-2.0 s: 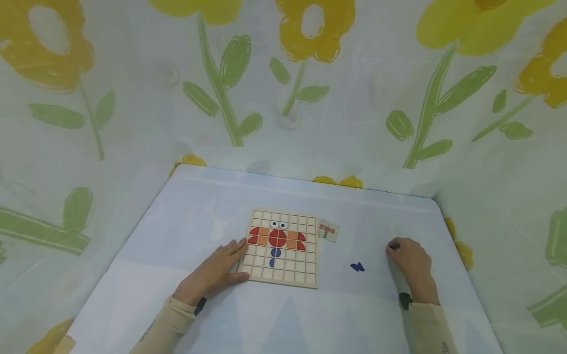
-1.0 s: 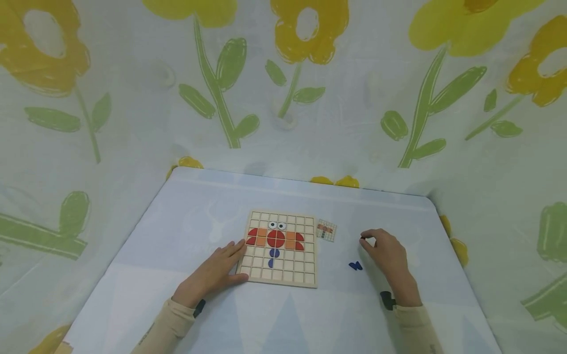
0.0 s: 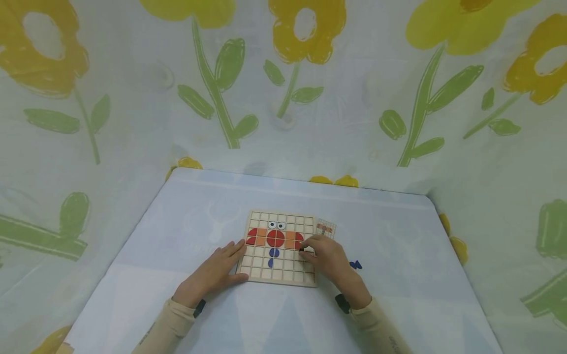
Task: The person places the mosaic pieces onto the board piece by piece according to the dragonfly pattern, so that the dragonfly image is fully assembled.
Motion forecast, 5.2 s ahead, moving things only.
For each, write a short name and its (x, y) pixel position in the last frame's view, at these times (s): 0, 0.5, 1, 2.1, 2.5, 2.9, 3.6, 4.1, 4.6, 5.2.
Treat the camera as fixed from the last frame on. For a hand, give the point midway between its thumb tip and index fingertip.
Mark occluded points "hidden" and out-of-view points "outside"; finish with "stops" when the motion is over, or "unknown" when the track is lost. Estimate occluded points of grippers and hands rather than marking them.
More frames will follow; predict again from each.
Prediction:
blue semicircle mosaic piece: (301, 249) (281, 258) (276, 261) stops
blue semicircle mosaic piece: (353, 265) (353, 265) (353, 265) (353, 265) (353, 265) (352, 265) (351, 266) (343, 268) (340, 267) (310, 258)
right hand: (298, 253) (276, 264) (272, 267) (271, 270) (279, 266) (317, 257) (351, 270) (342, 273) (338, 272) (307, 262)

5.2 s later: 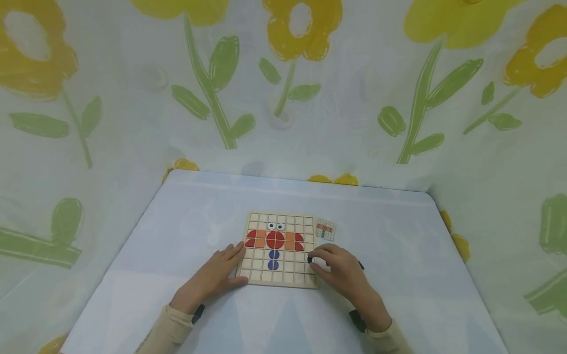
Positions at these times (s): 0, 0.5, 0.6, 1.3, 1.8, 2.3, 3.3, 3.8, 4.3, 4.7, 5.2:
blue semicircle mosaic piece: (310, 260) (289, 265) (286, 267) (276, 269) (268, 271) (269, 277) stops
right hand: (308, 264) (287, 269) (284, 271) (272, 271) (265, 277) (264, 281) (263, 282) (264, 283) (289, 268) (346, 258) (366, 268)

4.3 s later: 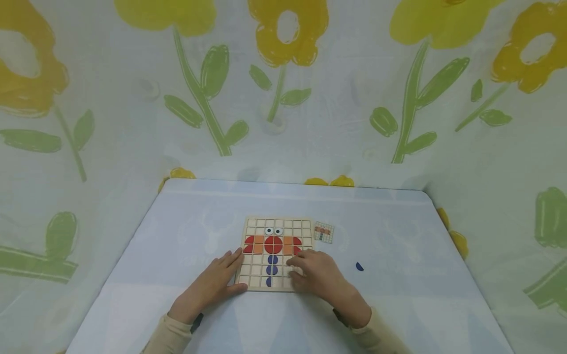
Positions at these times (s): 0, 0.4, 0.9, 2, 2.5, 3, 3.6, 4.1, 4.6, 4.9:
blue semicircle mosaic piece: (360, 266) (360, 266) (359, 267) (344, 272) (342, 272) (339, 272) (321, 268) (286, 273) (273, 277) (275, 281)
right hand: (286, 272) (344, 260) (364, 269) (344, 277) (341, 277) (337, 279) (318, 273) (283, 276) (269, 280) (270, 285)

